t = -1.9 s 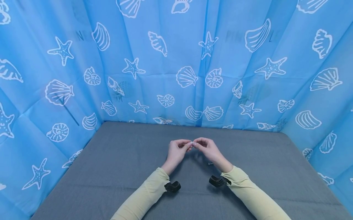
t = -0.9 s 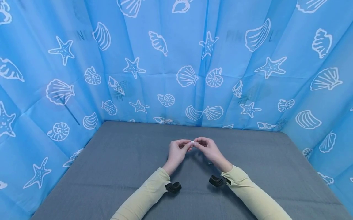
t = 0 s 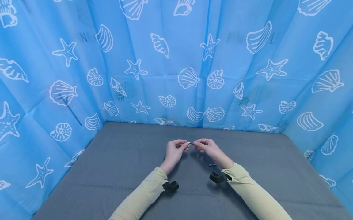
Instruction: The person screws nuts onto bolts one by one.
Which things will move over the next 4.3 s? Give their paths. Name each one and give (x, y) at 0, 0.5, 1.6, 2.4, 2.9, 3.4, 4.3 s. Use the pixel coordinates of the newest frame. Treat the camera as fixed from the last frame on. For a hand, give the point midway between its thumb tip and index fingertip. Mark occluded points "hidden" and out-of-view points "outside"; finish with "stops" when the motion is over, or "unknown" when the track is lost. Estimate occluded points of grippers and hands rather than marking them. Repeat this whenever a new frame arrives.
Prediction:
left hand: (192, 142) (189, 145) (187, 146) (206, 155) (215, 160) (215, 164) (214, 166)
right hand: (197, 144) (194, 148) (193, 147) (213, 149) (227, 152) (234, 158) (235, 170)

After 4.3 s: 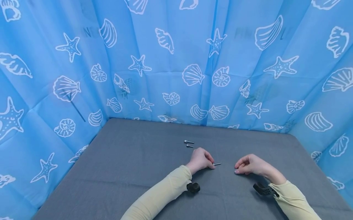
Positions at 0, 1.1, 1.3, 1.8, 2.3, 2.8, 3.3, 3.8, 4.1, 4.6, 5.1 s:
silver bolt: (217, 164) (215, 162) (211, 160) (194, 147) (192, 142) (194, 142) stops
small silver nut: (236, 169) (236, 167) (232, 161) (217, 148) (201, 141) stops
left hand: (218, 166) (216, 163) (212, 161) (195, 149) (193, 143) (194, 143) stops
right hand: (239, 170) (240, 166) (236, 161) (221, 148) (206, 141) (201, 141) stops

